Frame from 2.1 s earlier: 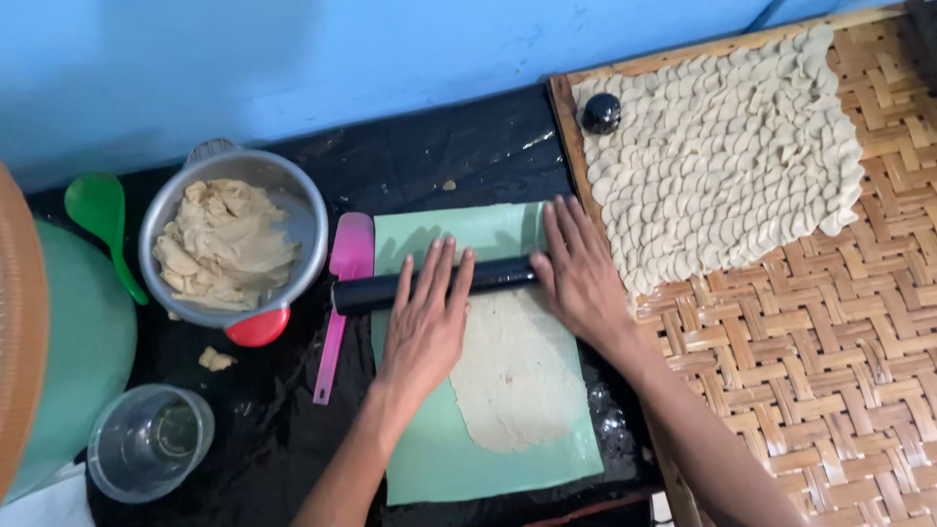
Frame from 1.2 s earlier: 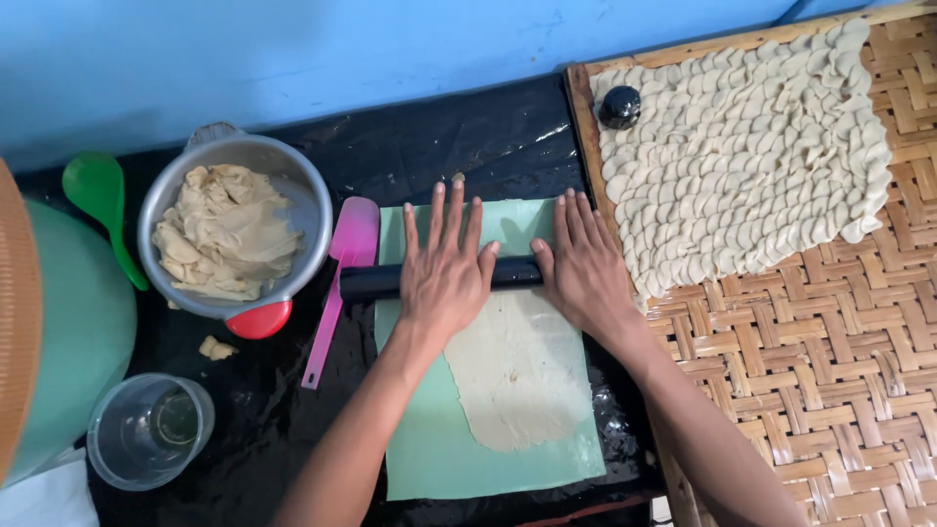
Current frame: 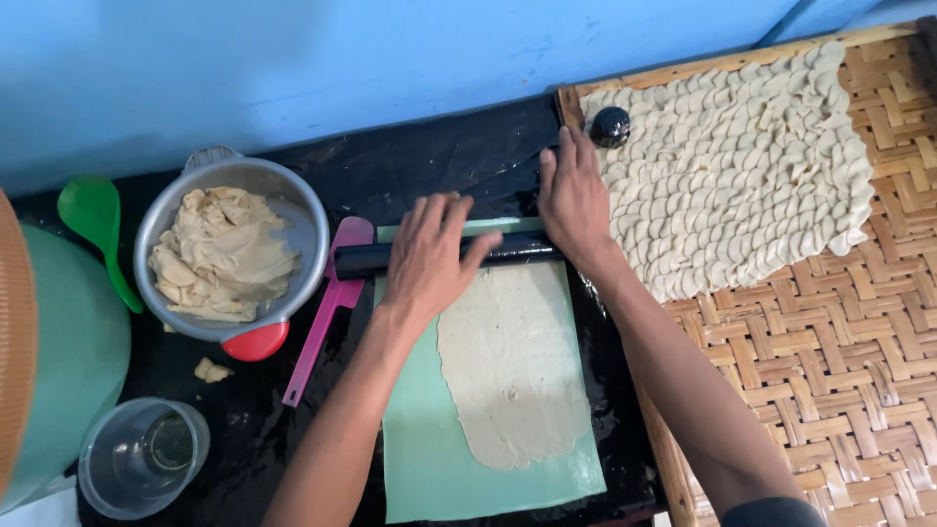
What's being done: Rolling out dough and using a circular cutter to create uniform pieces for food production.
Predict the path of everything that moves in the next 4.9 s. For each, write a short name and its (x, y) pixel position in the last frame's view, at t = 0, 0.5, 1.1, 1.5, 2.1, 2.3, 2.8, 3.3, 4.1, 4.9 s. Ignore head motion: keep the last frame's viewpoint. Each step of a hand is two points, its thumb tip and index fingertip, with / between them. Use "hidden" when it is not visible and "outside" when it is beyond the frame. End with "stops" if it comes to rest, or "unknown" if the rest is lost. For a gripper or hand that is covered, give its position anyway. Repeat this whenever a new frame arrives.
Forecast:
black rolling pin: (457, 253) (462, 255) (446, 295) (450, 284) (446, 292) (445, 291) (438, 312) (440, 306) (437, 333) (448, 342)
left hand: (497, 236)/(466, 200) (486, 277)/(476, 232) (470, 337)/(468, 282) (479, 294)/(462, 236) (479, 317)/(455, 267) (477, 260)/(450, 218) (485, 332)/(453, 277) (486, 296)/(452, 246) (480, 291)/(445, 244) (487, 287)/(449, 234)
right hand: (545, 157)/(567, 128) (543, 197)/(552, 194) (531, 315)/(561, 257) (530, 276)/(558, 222) (536, 294)/(555, 243) (523, 236)/(542, 189) (530, 302)/(552, 245) (531, 273)/(553, 219) (527, 281)/(548, 226) (534, 276)/(551, 225)

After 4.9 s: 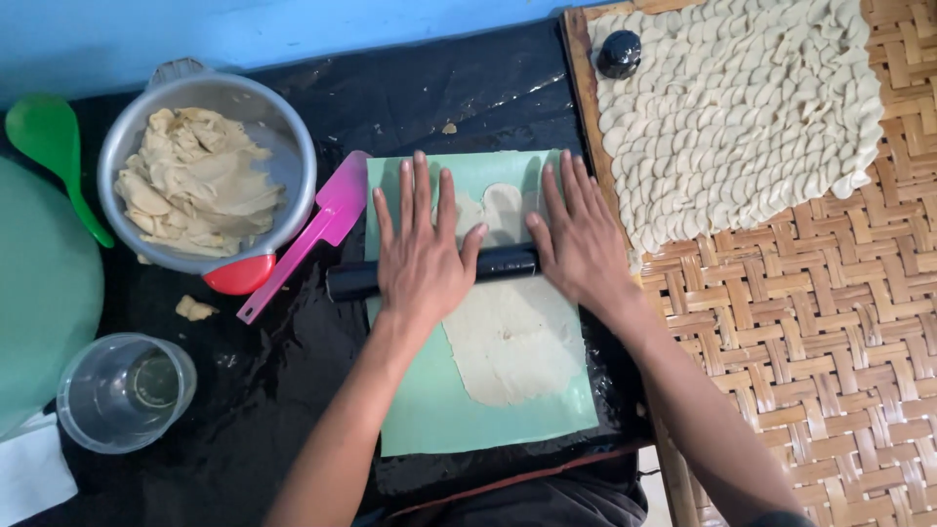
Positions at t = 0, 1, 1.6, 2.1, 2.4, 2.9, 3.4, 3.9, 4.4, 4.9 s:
black rolling pin: (451, 271) (473, 377) (465, 327) stops
pink spatula: (312, 234) (312, 234) (308, 247) (282, 334) (131, 291) (116, 265) (115, 254) (188, 204) (174, 228) (112, 224)
small lump of dough: hidden hidden hidden hidden hidden hidden hidden (274, 142) (271, 170) (281, 173)
left hand: (484, 229)/(445, 172) (486, 394)/(471, 348) (328, 277)/(302, 234) (320, 350)/(295, 307) (203, 268)/(151, 253) (200, 208)/(210, 222) (225, 204)/(219, 214) (228, 164)/(216, 191) (225, 212)/(215, 211) (222, 204)/(226, 212)
right hand: (533, 219)/(552, 166) (526, 336)/(528, 308) (521, 192)/(520, 162) (522, 150)/(510, 142) (407, 165)/(398, 137) (293, 205)/(322, 144) (295, 201)/(308, 187) (295, 198)/(300, 164) (295, 200)/(299, 151) (299, 198)/(302, 151)

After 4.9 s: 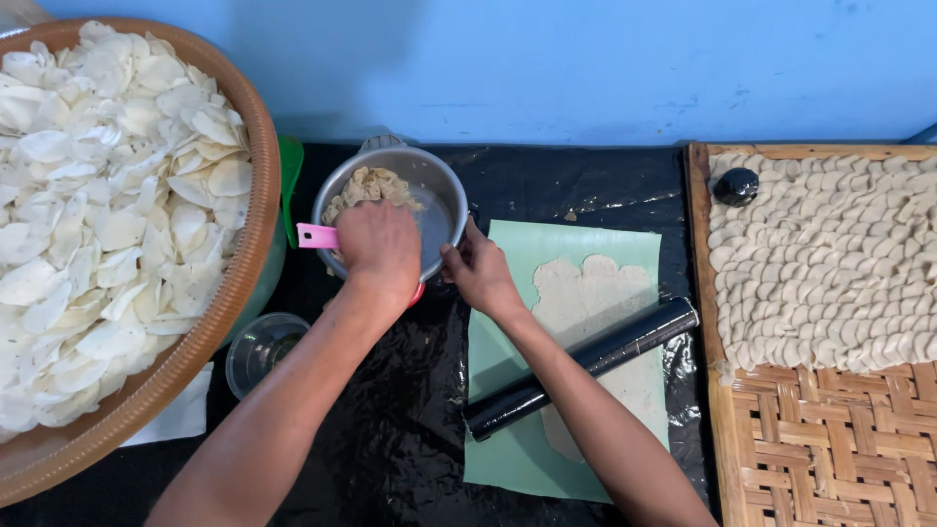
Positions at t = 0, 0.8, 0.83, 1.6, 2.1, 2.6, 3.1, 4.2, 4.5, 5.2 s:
black rolling pin: (583, 367) (583, 367) (583, 367) (591, 364) (599, 354) (596, 361) (599, 358) (613, 358) (613, 360) (605, 355)
pink spatula: (328, 237) (372, 265) (371, 266) (476, 320) (477, 329) (486, 321) (490, 334) (403, 254) stops
small lump of dough: (438, 225) (447, 230) (446, 228) (532, 269) (532, 278) stops
left hand: (393, 239)/(392, 246) (412, 245)/(397, 253) (412, 244)/(397, 253) (489, 324)/(493, 298) (475, 350)/(493, 306) (485, 332)/(494, 303) (492, 359)/(507, 313) (563, 413)/(554, 369) (560, 410)/(553, 364) (560, 410)/(549, 359)
right hand: (444, 246)/(455, 212) (449, 248)/(459, 213) (448, 248)/(460, 212) (605, 332)/(626, 284) (611, 324)/(629, 278) (610, 325)/(631, 280) (611, 324)/(630, 280) (647, 254)/(655, 234) (594, 288)/(612, 231) (561, 320)/(552, 270)

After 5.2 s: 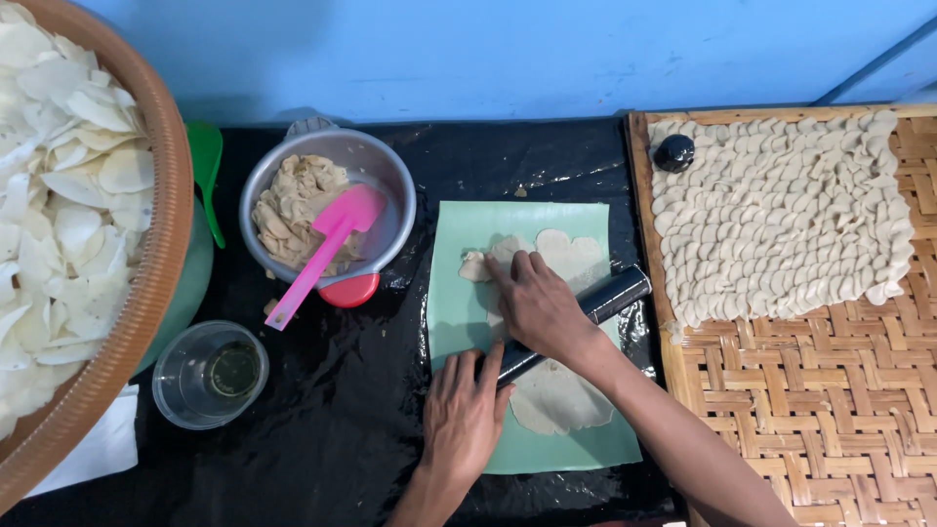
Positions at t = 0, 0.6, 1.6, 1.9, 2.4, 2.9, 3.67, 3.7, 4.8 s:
small lump of dough: (474, 266) (474, 266) (477, 268) (478, 267) (481, 267) (480, 267) (499, 273) stops
right hand: (504, 302)/(491, 253) (510, 274)/(525, 270) (475, 269)/(509, 267) (495, 270)/(511, 261) (501, 261)/(487, 244) (504, 264)/(485, 240) (497, 289)/(506, 271) (494, 289)/(511, 275) (629, 183)/(634, 172)

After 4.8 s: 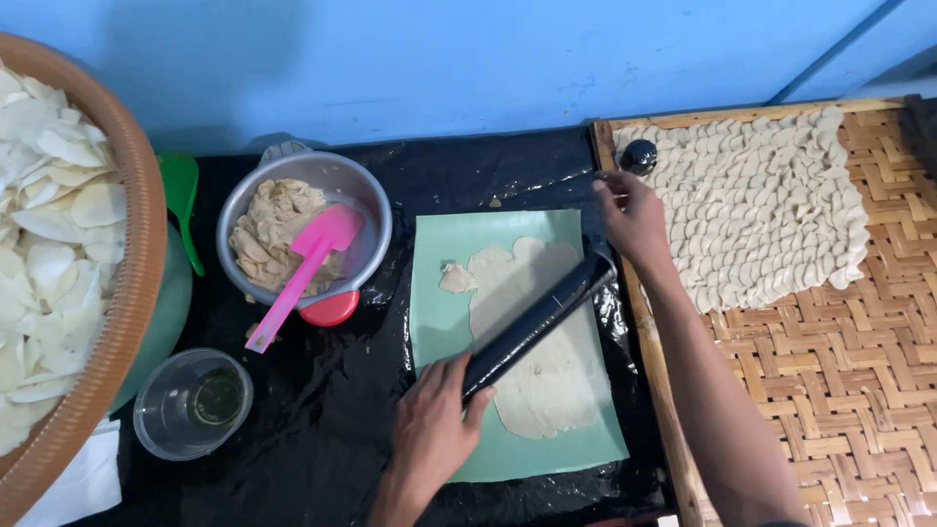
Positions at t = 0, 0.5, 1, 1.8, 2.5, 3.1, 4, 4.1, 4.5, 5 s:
black rolling pin: (524, 332) (447, 307) (490, 280) (491, 315) (491, 306) (492, 263) (492, 309) (492, 316) (497, 337) (494, 332)
light green plastic mat: (512, 344) (528, 361) stops
flattened dough sheet: (536, 338) (554, 354) (548, 347) stops
left hand: (490, 391)/(467, 351) (413, 369)/(389, 334) (449, 304)/(452, 263) (468, 366)/(458, 317) (469, 329)/(466, 287) (474, 269)/(452, 229) (478, 332)/(459, 277) (477, 345)/(460, 289) (481, 349)/(462, 306) (472, 312)/(450, 267)
right hand: (598, 182)/(603, 171) (589, 235)/(585, 237) (530, 235)/(542, 194) (545, 342)/(549, 291) (536, 304)/(544, 268) (524, 212)/(552, 184) (533, 284)/(552, 235) (533, 297)/(554, 247) (539, 330)/(556, 280) (536, 307)/(555, 256)

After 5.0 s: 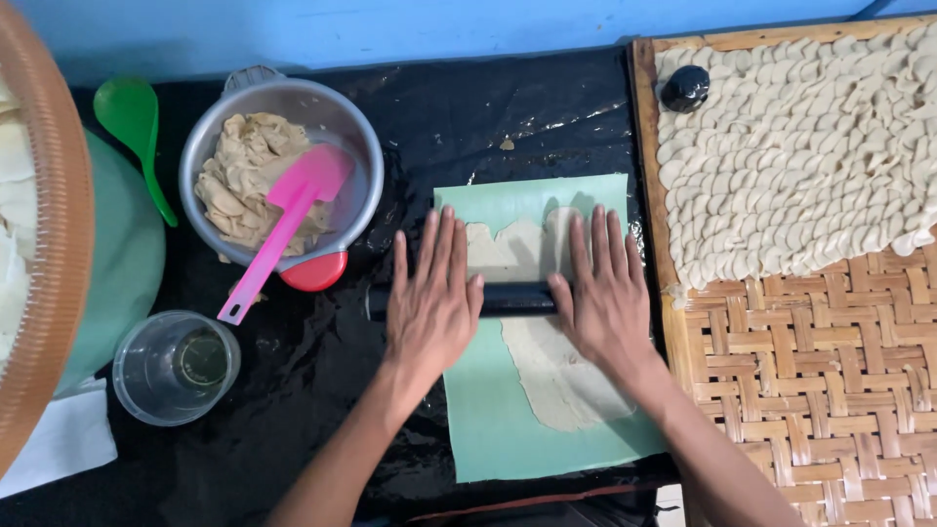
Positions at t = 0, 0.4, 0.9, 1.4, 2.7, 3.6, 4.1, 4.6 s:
black rolling pin: (504, 299) (507, 357) (506, 291) (502, 310) (506, 250) stops
pink spatula: (291, 224) (291, 224) (291, 224) (291, 224) (271, 224) (181, 240) (185, 267) (253, 225)
left hand: (479, 276)/(456, 223) (467, 380)/(465, 335) (481, 319)/(475, 276) (491, 362)/(472, 304) (286, 223)/(263, 207) (263, 207)/(269, 217) (285, 192)/(276, 221) (278, 208)/(268, 217)
right hand: (552, 274)/(580, 215) (564, 405)/(586, 341) (586, 257)/(603, 212) (566, 330)/(601, 267) (464, 228)/(482, 182) (353, 194)/(368, 155) (353, 196)/(353, 173) (354, 195)/(355, 174)

